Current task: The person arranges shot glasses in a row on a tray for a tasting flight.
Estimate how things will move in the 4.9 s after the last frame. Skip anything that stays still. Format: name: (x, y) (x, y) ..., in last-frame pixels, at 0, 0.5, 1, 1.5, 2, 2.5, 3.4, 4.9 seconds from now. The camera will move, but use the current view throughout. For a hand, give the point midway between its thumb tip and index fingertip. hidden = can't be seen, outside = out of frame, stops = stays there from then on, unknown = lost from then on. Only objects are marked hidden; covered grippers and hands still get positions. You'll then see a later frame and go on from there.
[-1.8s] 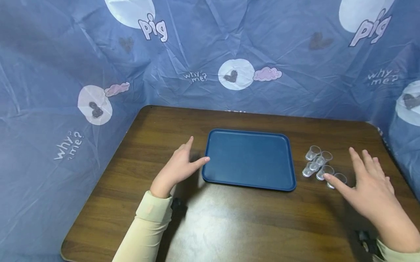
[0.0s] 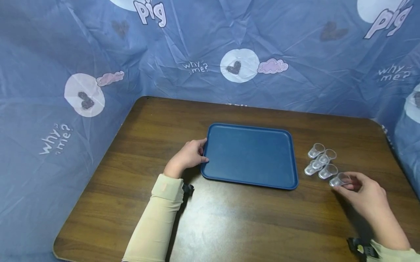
clear shot glass: (340, 180) (339, 180) (346, 179) (341, 172) (302, 162) (262, 155) (224, 148) (222, 148)
right hand: (330, 178) (329, 178) (337, 178) (331, 171) (292, 161) (255, 155) (220, 149) (247, 142)

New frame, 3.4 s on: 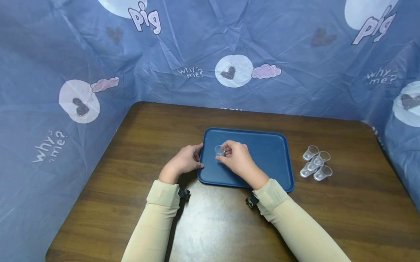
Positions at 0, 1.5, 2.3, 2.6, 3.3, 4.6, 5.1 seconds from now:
right hand: (216, 153) (243, 145) (299, 154) (315, 161) (317, 171) (314, 172) (320, 168)

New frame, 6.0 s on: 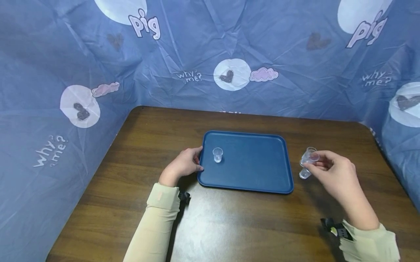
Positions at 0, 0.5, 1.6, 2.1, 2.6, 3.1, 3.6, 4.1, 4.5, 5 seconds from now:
clear shot glass: (309, 159) (285, 154) (235, 155) (231, 155) stops
right hand: (301, 159) (277, 155) (231, 156) (227, 157) (226, 157) (227, 157) (236, 155) (258, 152) (277, 154) (295, 157)

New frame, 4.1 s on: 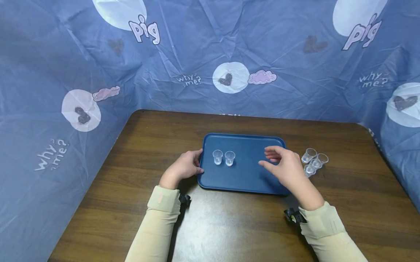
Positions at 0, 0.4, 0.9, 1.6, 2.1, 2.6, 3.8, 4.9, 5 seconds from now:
clear shot glass: (308, 172) (308, 172) (308, 172) (308, 172) (308, 172) (306, 172) (302, 170) (259, 159) (254, 159)
right hand: (257, 154) (277, 156) (294, 158) (305, 166) (304, 173) (301, 173) (294, 169) (255, 160) (250, 160)

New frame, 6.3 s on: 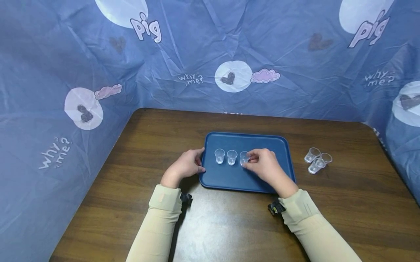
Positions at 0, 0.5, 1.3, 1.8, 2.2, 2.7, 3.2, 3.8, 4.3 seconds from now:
right hand: (241, 159) (249, 157) (275, 154) (291, 155) (303, 157) (313, 160) (316, 165) (311, 168) (310, 166)

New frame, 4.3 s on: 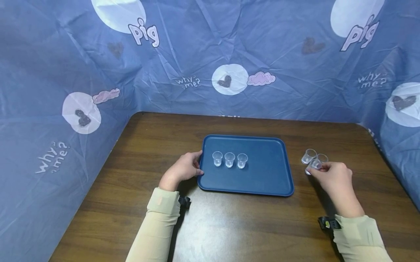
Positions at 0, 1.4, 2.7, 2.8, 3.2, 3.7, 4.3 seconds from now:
clear shot glass: (313, 167) (290, 161) (255, 161) stops
right hand: (307, 167) (284, 161) (251, 161) (251, 161) (251, 161) (257, 160) (283, 154)

